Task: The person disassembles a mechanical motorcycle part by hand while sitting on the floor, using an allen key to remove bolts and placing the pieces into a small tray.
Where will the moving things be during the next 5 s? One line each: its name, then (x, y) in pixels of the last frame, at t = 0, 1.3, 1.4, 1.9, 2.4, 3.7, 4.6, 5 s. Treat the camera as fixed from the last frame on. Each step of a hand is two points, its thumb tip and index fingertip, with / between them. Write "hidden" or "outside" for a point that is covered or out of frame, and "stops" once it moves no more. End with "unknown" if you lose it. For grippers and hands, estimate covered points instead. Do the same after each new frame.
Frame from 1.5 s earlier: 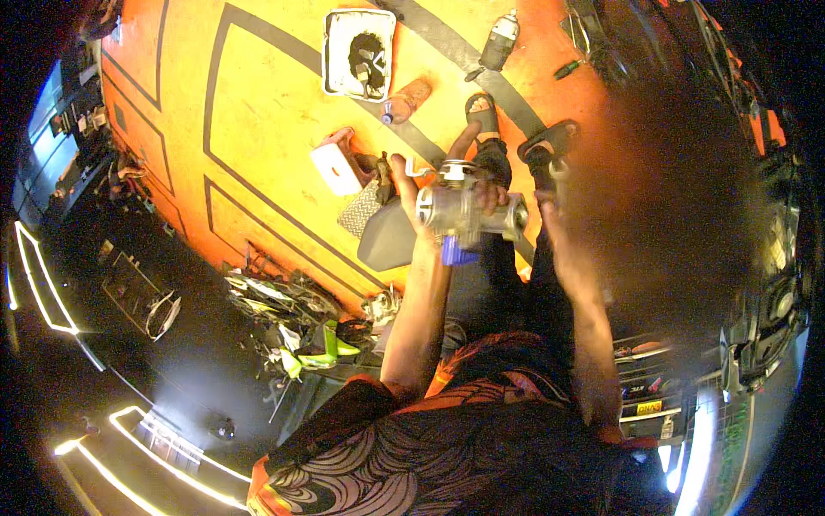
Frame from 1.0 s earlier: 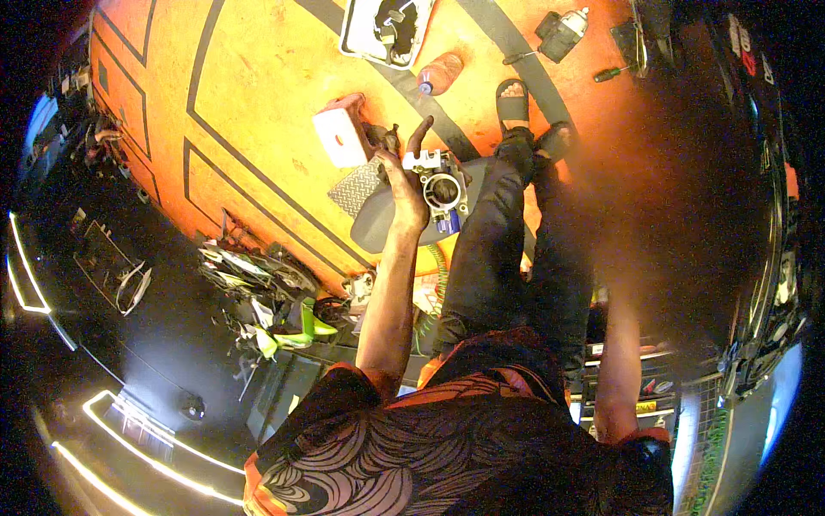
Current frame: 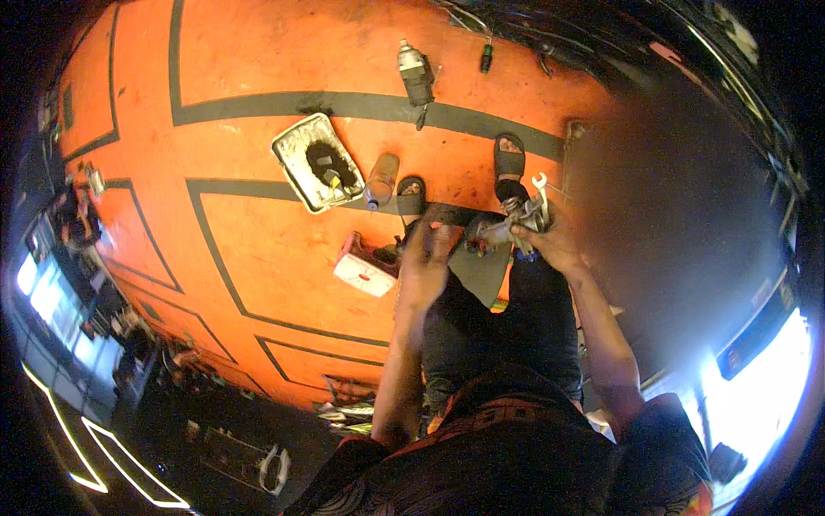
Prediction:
metal throttle body with blue connector: (511, 228) (450, 138) (450, 137) (458, 138) stops
silver combination wrench: (543, 196) (472, 129) (469, 130) (496, 131) (507, 142) stops
plastic Aqua bottle with blue cap and red straw: (382, 181) (342, 105) (344, 111) (347, 121) (355, 120) stops
left hand: (443, 231)/(434, 210) (322, 112)/(311, 105) (322, 119)/(305, 110) (337, 124)/(320, 118) (356, 132)/(340, 127) (381, 171)/(379, 162) (416, 151)/(420, 146) (409, 153)/(411, 148)
right hand: (514, 228)/(528, 209) (447, 139)/(452, 138) (448, 138)/(455, 134) (485, 140)/(492, 138) (516, 155)/(526, 156) (616, 157)/(618, 164) (622, 137)/(630, 138) (622, 141)/(628, 142)

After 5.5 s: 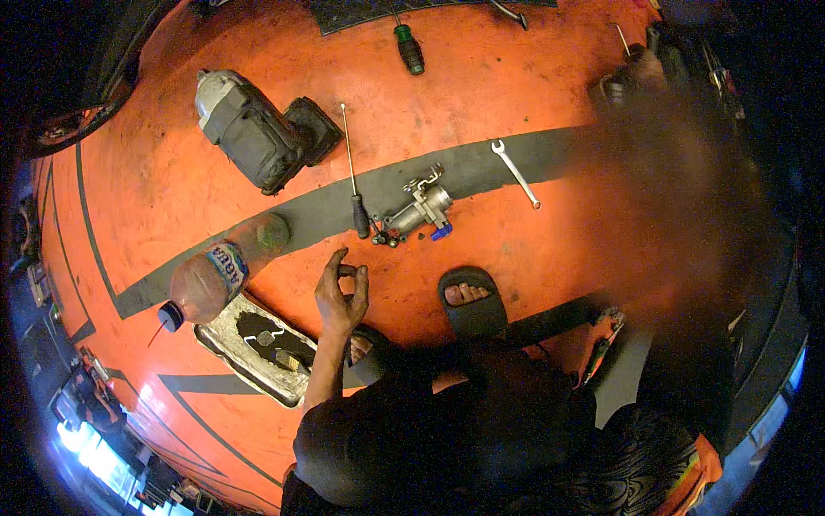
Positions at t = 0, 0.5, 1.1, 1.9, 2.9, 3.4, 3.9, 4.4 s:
metal throttle body with blue connector: (423, 210) (423, 210) (366, 288) (320, 331) (332, 308) (333, 303) (383, 316) (406, 343)
L-shaped allen key: hidden hidden (412, 290) (384, 297) (377, 285) (374, 279) (406, 304) (456, 318)
left hand: (361, 267)/(344, 251) (467, 239)/(422, 172) (295, 270)/(372, 236) (283, 341)/(293, 274) (327, 310)/(297, 259) (301, 297)/(297, 261) (342, 282)/(375, 280) (370, 310)/(383, 302)
right hand: (628, 51)/(630, 47) (601, 81)/(590, 73) (415, 284)/(410, 286) (390, 305)/(384, 297) (389, 277)/(389, 270) (379, 286)/(377, 275) (402, 310)/(416, 305) (421, 325)/(442, 318)

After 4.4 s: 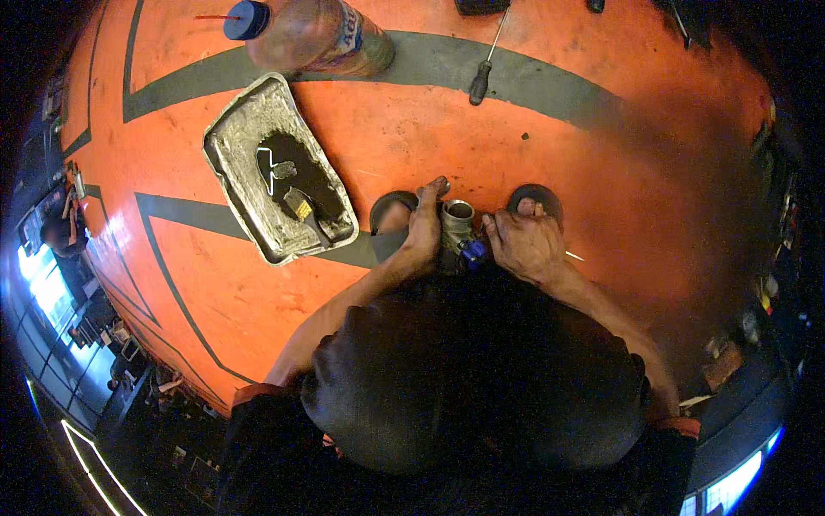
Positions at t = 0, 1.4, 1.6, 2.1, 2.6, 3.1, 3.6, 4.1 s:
metal throttle body with blue connector: (459, 232) (459, 186) (447, 167) (469, 201) (464, 197) (456, 189) (432, 194) (440, 232)
L-shaped allen key: (522, 231) (501, 193) (496, 170) (518, 191) (505, 193) (498, 198) hidden hidden
left hand: (439, 178)/(442, 183) (450, 141)/(450, 157) (428, 121)/(436, 139) (469, 154)/(483, 175) (470, 167)/(445, 158) (479, 214)/(444, 159) (447, 211)/(429, 175) (450, 209)/(440, 194)
right hand: (485, 221)/(504, 226) (502, 205)/(511, 198) (506, 177)/(515, 163) (526, 201)/(533, 203) (516, 204)/(519, 202) (508, 221)/(510, 226) (460, 220)/(461, 217) (471, 217)/(476, 212)

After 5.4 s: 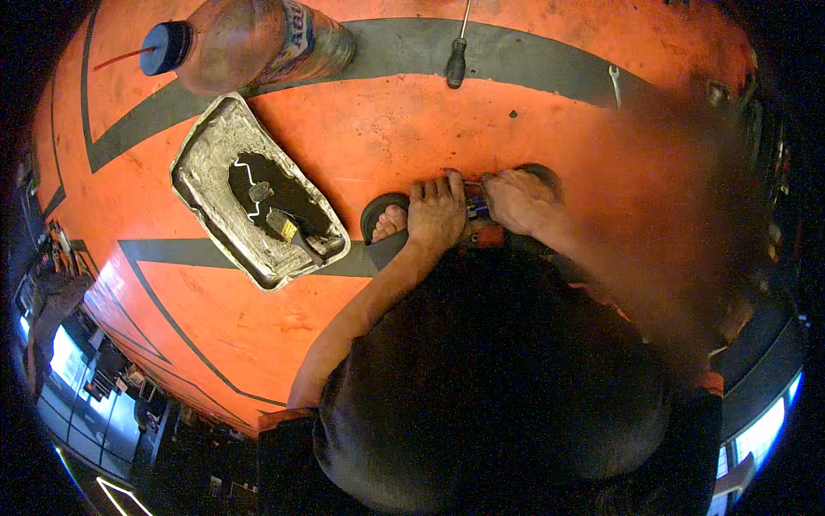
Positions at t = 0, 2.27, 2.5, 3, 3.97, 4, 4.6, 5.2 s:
metal throttle body with blue connector: (469, 206) (452, 223) stops
L-shaped allen key: (480, 183) (478, 162) (490, 149) (490, 145) (497, 133) (496, 135) hidden hidden
left hand: (473, 212)/(445, 173) (450, 197)/(477, 174) (440, 192)/(468, 165) (426, 203)/(456, 168) (363, 361)/(365, 346) (362, 358)/(363, 343) (340, 261)/(311, 226) (330, 250)/(384, 204)
right hand: (495, 198)/(500, 200) (485, 174)/(503, 176) (500, 159)/(518, 161) (502, 153)/(520, 158) (503, 148)/(518, 155) stops

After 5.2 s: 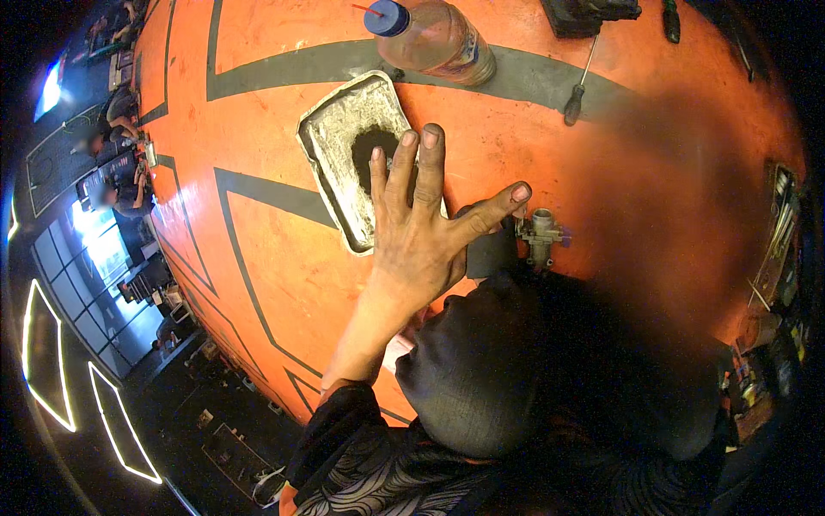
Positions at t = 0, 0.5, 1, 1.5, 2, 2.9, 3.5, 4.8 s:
metal throttle body with blue connector: (541, 237) (541, 237) (541, 237) (541, 237) (541, 237) (541, 237) (555, 233) (565, 222)
L-shaped allen key: hidden hidden (581, 167) (581, 167) (581, 167) (596, 177) (582, 220) hidden
left hand: (455, 212)/(512, 186) (494, 210)/(548, 201) (510, 241)/(533, 229) (507, 264)/(535, 254) (516, 251)/(567, 245) (493, 219)/(472, 167) (550, 243)/(555, 190) (553, 210)/(543, 192)
right hand: (600, 184)/(612, 196) (576, 183)/(570, 155) (566, 245)/(556, 219) (550, 267)/(540, 239) (606, 174)/(609, 174) (601, 177)/(600, 164) (569, 208)/(571, 198) (584, 184)/(574, 194)

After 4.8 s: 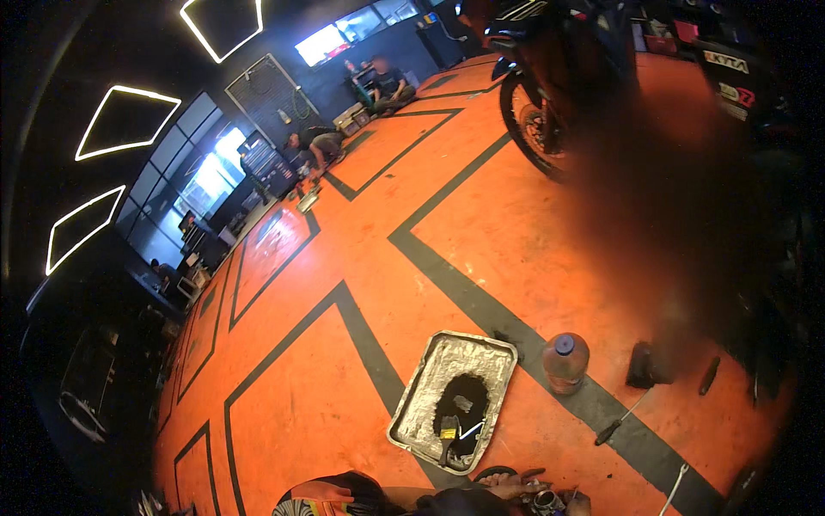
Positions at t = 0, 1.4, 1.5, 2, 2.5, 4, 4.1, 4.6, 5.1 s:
metal throttle body with blue connector: (545, 501) (554, 470) (555, 468) (556, 465) (562, 466) hidden hidden (560, 473) (559, 464)
L-shaped allen key: hidden (596, 455) (595, 455) (595, 458) (586, 493) hidden hidden (576, 481) (580, 473)
left hand: (542, 489)/(540, 478) (552, 460)/(550, 449) (553, 460)/(550, 448) (555, 454)/(551, 449) (565, 450)/(561, 445) (571, 462)/(564, 453) (569, 466)/(563, 455) (567, 463)/(560, 459) (568, 441)/(556, 440)
right hand: (574, 483)/(561, 489) (574, 477)/(571, 477) (574, 477)/(572, 477) (570, 475)/(569, 476) (570, 474)/(564, 483) (553, 513)/(553, 515) (551, 513)/(552, 514) (544, 509)/outside (549, 491)/(546, 501)

